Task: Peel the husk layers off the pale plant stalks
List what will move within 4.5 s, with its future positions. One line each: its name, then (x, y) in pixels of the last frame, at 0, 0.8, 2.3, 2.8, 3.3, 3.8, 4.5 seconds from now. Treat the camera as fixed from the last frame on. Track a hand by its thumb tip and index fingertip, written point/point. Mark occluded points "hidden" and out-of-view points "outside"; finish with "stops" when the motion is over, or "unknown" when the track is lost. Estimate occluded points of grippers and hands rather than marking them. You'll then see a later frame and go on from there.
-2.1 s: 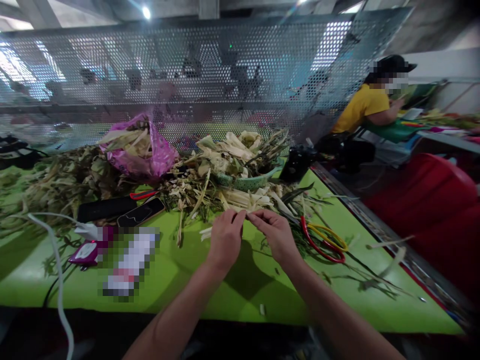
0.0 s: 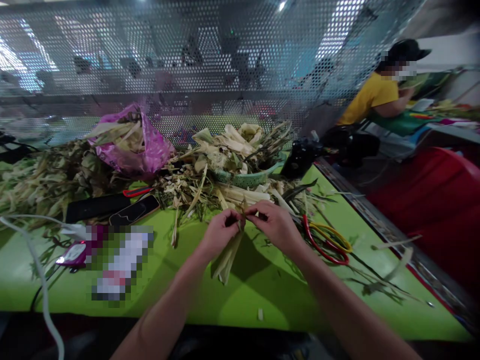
left hand: (243, 224)/(242, 222) (238, 225)/(238, 218) (235, 220)/(243, 218) (236, 220)/(243, 218) (232, 218)/(236, 217) (236, 216)/(229, 219) (235, 215)/(230, 216)
right hand: (249, 216)/(245, 215) (246, 223)/(245, 222) (247, 219)/(244, 214) (251, 217)/(246, 213) (251, 217)/(253, 221) (249, 218)/(251, 222) (244, 220)/(248, 224)

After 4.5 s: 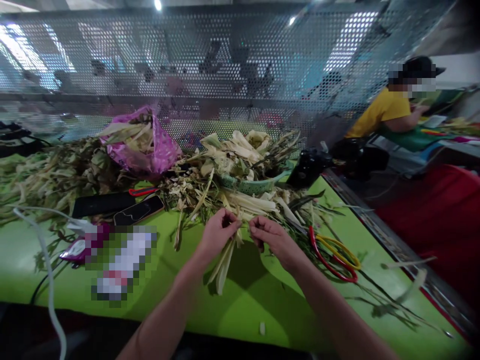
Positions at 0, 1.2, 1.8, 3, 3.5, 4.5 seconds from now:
pale plant stalk with husk strips: (229, 250) (233, 253) (236, 253) (238, 253) (235, 245) (238, 241)
left hand: (240, 222)/(235, 222) (243, 223)/(240, 225) (243, 229)/(240, 223) (245, 230)/(245, 225) (235, 214)/(233, 217) (239, 220)/(238, 217)
right hand: (249, 227)/(253, 232) (247, 226)/(244, 221) (251, 225)/(252, 228) (251, 225)/(251, 228) (252, 223)/(255, 227) (250, 222)/(249, 226)

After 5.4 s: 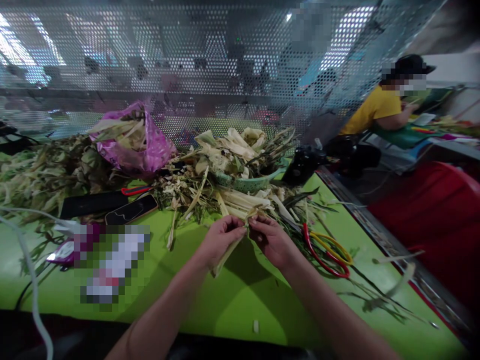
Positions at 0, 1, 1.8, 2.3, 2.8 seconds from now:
pale plant stalk with husk strips: (235, 241) (227, 240) stops
left hand: (248, 229)/(244, 228) (237, 218)/(236, 220) stops
right hand: (249, 222)/(252, 221) (245, 226)/(248, 226) (245, 224)/(244, 228) stops

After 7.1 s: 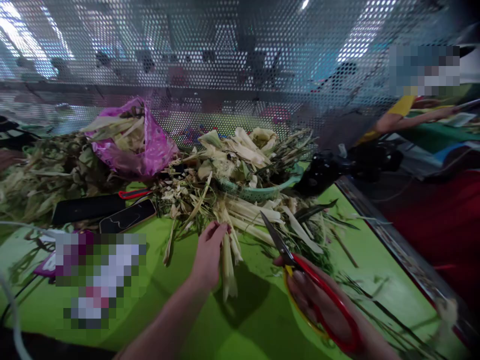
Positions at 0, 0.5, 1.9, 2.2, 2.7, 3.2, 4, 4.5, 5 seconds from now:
pale plant stalk with husk strips: (227, 255) (222, 255) (238, 255) (240, 257) (240, 256) (244, 256) (242, 258) stops
scissors with red and yellow handles: (301, 275) hidden (326, 261) stops
left hand: (227, 224)/(227, 226) (228, 225)/(226, 227) (251, 238)/(246, 238) (254, 241)/(248, 241) (249, 237)/(245, 238) (253, 243)/(251, 243) (252, 241)/(252, 239) (247, 235)/(243, 237) (245, 233)/(243, 236)

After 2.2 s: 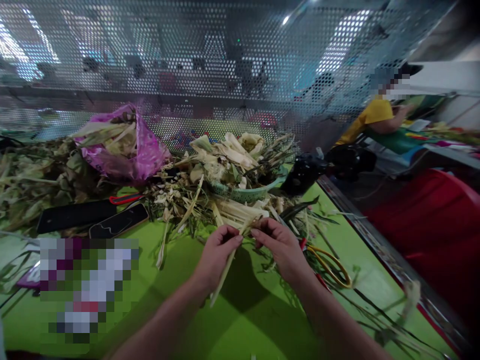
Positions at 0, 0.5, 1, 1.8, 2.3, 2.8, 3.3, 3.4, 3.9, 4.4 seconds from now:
left hand: (243, 238)/(239, 239) (239, 234)/(236, 235) (244, 240)/(242, 240) (242, 239)/(242, 237) (237, 233)/(234, 235) (236, 231)/(234, 234) (237, 235)/(231, 230) (238, 236)/(232, 229) (241, 239)/(239, 230) (239, 235)/(235, 232)

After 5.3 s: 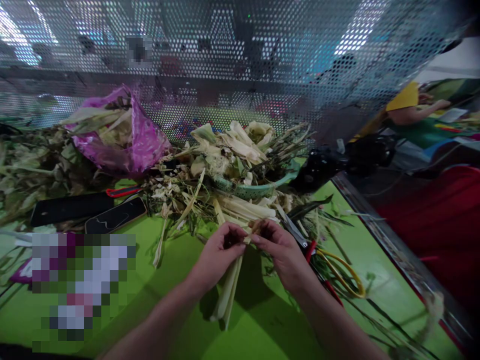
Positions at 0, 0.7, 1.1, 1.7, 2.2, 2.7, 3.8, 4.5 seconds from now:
pale plant stalk with husk strips: (235, 266) (242, 241) (241, 224) (266, 226) (258, 215) (234, 211) (241, 228) (245, 237)
left hand: (247, 245)/(245, 237) (230, 225)/(226, 223) (222, 221)/(218, 201) (248, 247)/(245, 257) (247, 239)/(243, 250) (233, 227)/(238, 231) (240, 233)/(235, 242) (245, 238)/(243, 241)
right hand: (252, 235)/(254, 226) (247, 238)/(244, 234) (259, 237)/(255, 230) (286, 221)/(290, 209) (280, 225)/(280, 225) (251, 262)/(247, 261) (258, 259)/(258, 263) (287, 255)/(263, 247)

